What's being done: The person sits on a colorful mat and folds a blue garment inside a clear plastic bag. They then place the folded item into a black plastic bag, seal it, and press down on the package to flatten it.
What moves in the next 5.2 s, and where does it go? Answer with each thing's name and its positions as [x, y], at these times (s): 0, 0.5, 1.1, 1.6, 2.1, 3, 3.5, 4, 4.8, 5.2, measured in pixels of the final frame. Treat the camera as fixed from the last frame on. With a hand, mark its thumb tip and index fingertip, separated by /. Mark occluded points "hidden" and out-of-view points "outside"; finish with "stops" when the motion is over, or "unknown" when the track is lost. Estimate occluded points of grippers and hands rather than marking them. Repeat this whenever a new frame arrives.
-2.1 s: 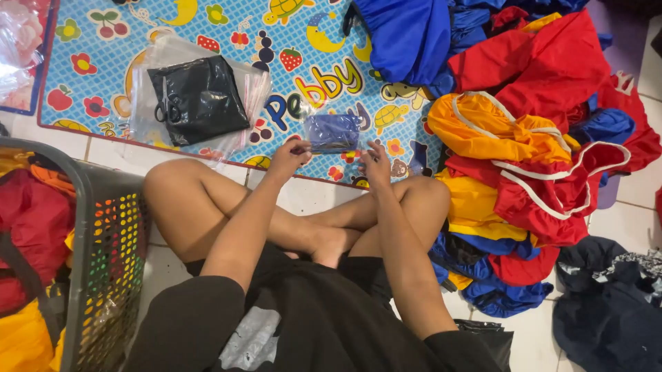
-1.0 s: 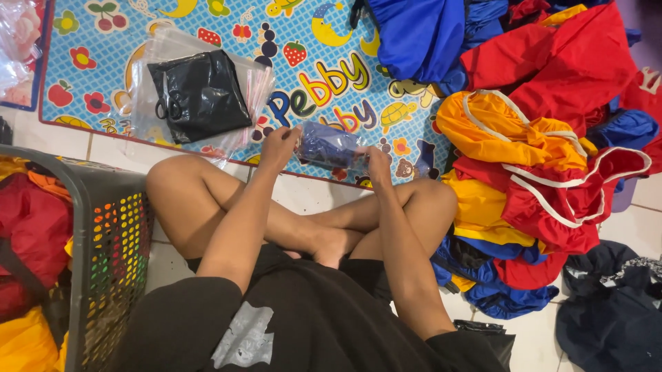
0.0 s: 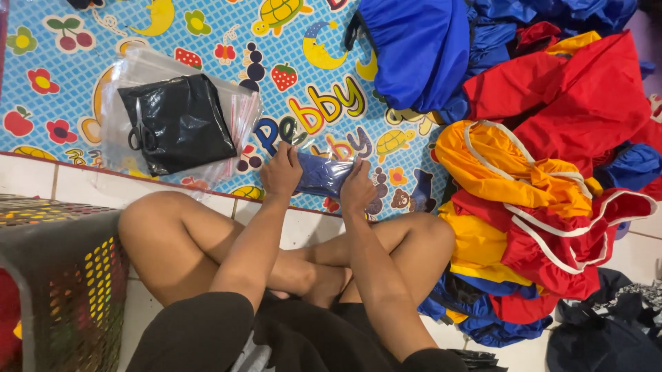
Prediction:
folded blue garment in clear plastic bag: [324, 174] [330, 174] [328, 176] [325, 171] [323, 166] [325, 173] [326, 169] [321, 188] [332, 183] [331, 177]
left hand: [293, 148]/[289, 154] [339, 180]/[341, 159] [331, 177]/[337, 156] [326, 171]/[320, 143] [322, 165]/[318, 139] [320, 171]/[317, 147] [317, 174]/[320, 146] [300, 166]/[310, 149] [306, 198]/[312, 182] [315, 190]/[319, 174]
right hand: [357, 159]/[359, 167] [360, 159]/[362, 166] [334, 165]/[338, 145] [330, 166]/[344, 144] [328, 164]/[344, 142] [327, 170]/[343, 148] [328, 172]/[344, 149] [341, 170]/[352, 147] [368, 188]/[370, 183] [363, 172]/[365, 169]

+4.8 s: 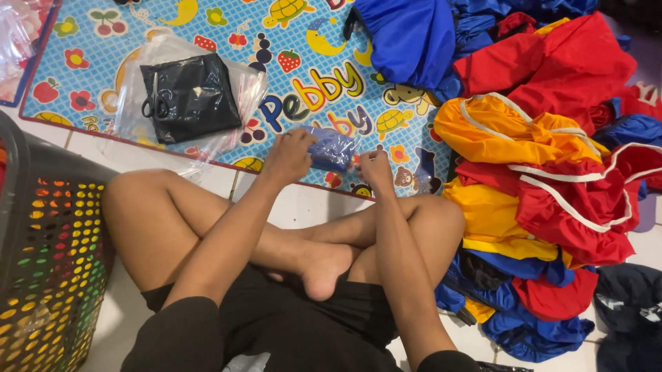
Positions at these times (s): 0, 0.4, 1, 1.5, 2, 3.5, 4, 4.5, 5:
folded blue garment in clear plastic bag: [329, 149] [328, 141] [318, 144] [320, 143] [318, 144] [324, 130] [321, 137] [325, 141] [333, 142]
left hand: [305, 156]/[310, 142] [312, 145]/[316, 133] [299, 117]/[288, 110] [305, 120]/[290, 112] [308, 117]/[298, 105] [300, 132]/[299, 129] [286, 160]/[297, 151] [301, 129]/[296, 138] [331, 141]/[331, 123]
right hand: [363, 155]/[366, 157] [357, 139]/[360, 142] [350, 135]/[353, 136] [352, 132]/[352, 132] [347, 132]/[352, 134] [344, 152]/[351, 141] [350, 151]/[349, 152] [358, 140]/[355, 153] [362, 140]/[356, 152]

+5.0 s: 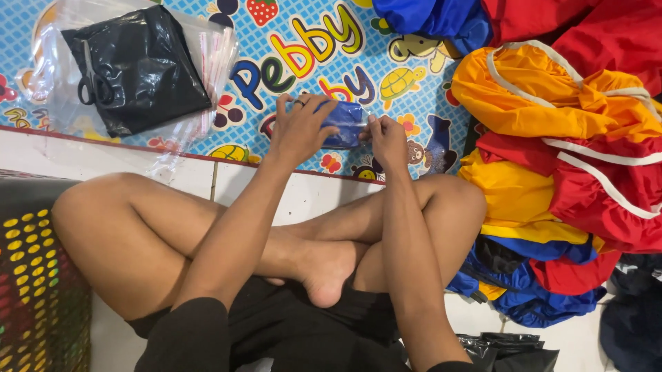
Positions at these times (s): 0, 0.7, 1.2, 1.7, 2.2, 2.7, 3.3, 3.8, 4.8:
folded blue garment in clear plastic bag: [337, 124] [330, 118] [319, 124] [331, 119] [334, 112] [335, 111] [316, 127] [322, 162] [319, 154]
left hand: [336, 126]/[335, 102] [333, 116]/[332, 101] [323, 106]/[328, 100] [335, 107]/[333, 77] [329, 107]/[333, 78] [330, 106]/[333, 77] [318, 131]/[309, 99] [327, 164]/[322, 150] [328, 152]/[322, 138]
right hand: [373, 116]/[365, 130] [349, 99]/[350, 83] [335, 109]/[339, 83] [336, 108]/[342, 82] [332, 110]/[345, 82] [333, 108]/[343, 81] [388, 113]/[377, 116] [358, 115]/[350, 109] [350, 124]/[345, 125]

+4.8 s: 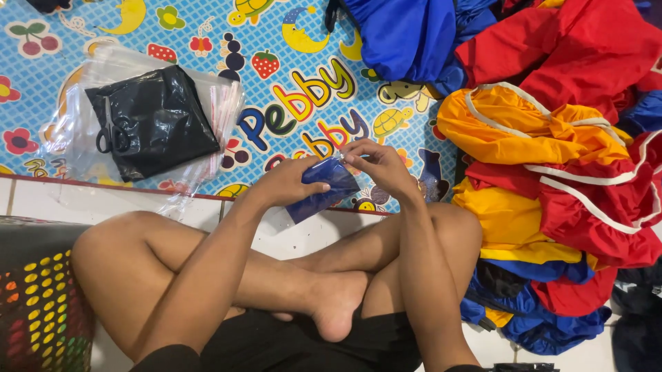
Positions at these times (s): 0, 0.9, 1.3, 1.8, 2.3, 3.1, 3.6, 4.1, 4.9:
folded blue garment in clear plastic bag: [319, 187] [319, 186] [324, 184] [323, 178] [288, 136] [322, 156] [320, 162] [329, 133] [334, 142]
left hand: [327, 186]/[321, 173] [328, 180]/[324, 159] [332, 176]/[324, 175] [327, 164]/[322, 166] [273, 120]/[275, 127] [315, 137]/[315, 141] [301, 131]/[313, 145] [309, 130]/[304, 122] [317, 136]/[314, 131]
right hand: [346, 159]/[342, 161] [357, 150]/[348, 156] [365, 142]/[353, 139] [352, 142]/[353, 134] [307, 175]/[306, 180] [351, 142]/[342, 144] [357, 156]/[358, 155] [362, 133]/[361, 138] [387, 128]/[373, 145]

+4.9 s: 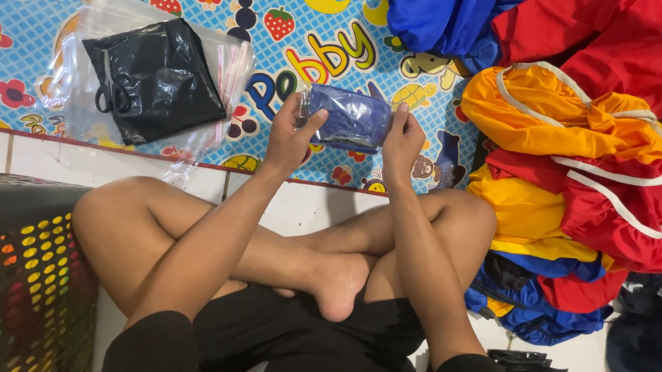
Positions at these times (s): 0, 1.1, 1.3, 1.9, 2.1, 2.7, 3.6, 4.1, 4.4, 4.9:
left hand: [329, 111]/[326, 105] [349, 138]/[345, 103] [345, 136]/[345, 103] [339, 125]/[341, 95] stops
right hand: [405, 106]/[387, 124] [384, 111]/[377, 126] [362, 112]/[368, 99] [346, 122]/[355, 95] [345, 121]/[356, 94] [343, 120]/[354, 95] [344, 120]/[355, 96] stops

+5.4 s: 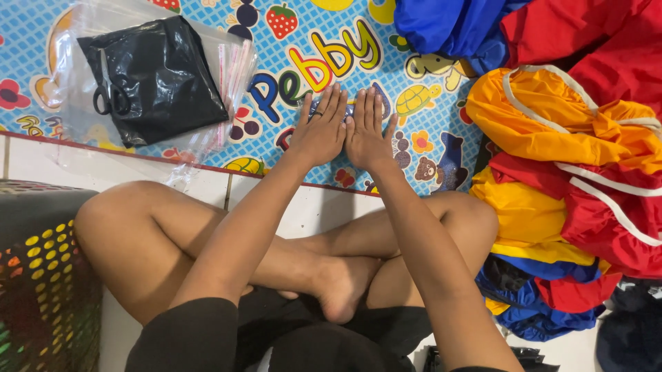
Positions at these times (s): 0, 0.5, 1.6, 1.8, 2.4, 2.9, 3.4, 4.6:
folded blue garment in clear plastic bag: [346, 119] [325, 127] [342, 129] [339, 127] [338, 126] [341, 133] [338, 122] [339, 120]
left hand: [343, 121]/[344, 93] [283, 74]/[286, 81] [348, 110]/[342, 83] [339, 110]/[332, 79] [338, 111]/[334, 78] [325, 102]/[325, 72] [339, 112]/[341, 81] [337, 109]/[337, 79]
right hand: [351, 115]/[363, 91] [345, 120]/[358, 94] [352, 120]/[362, 93] [350, 120]/[366, 94] [357, 118]/[372, 95] [389, 114]/[403, 94] [342, 118]/[356, 91] [342, 117]/[353, 89]

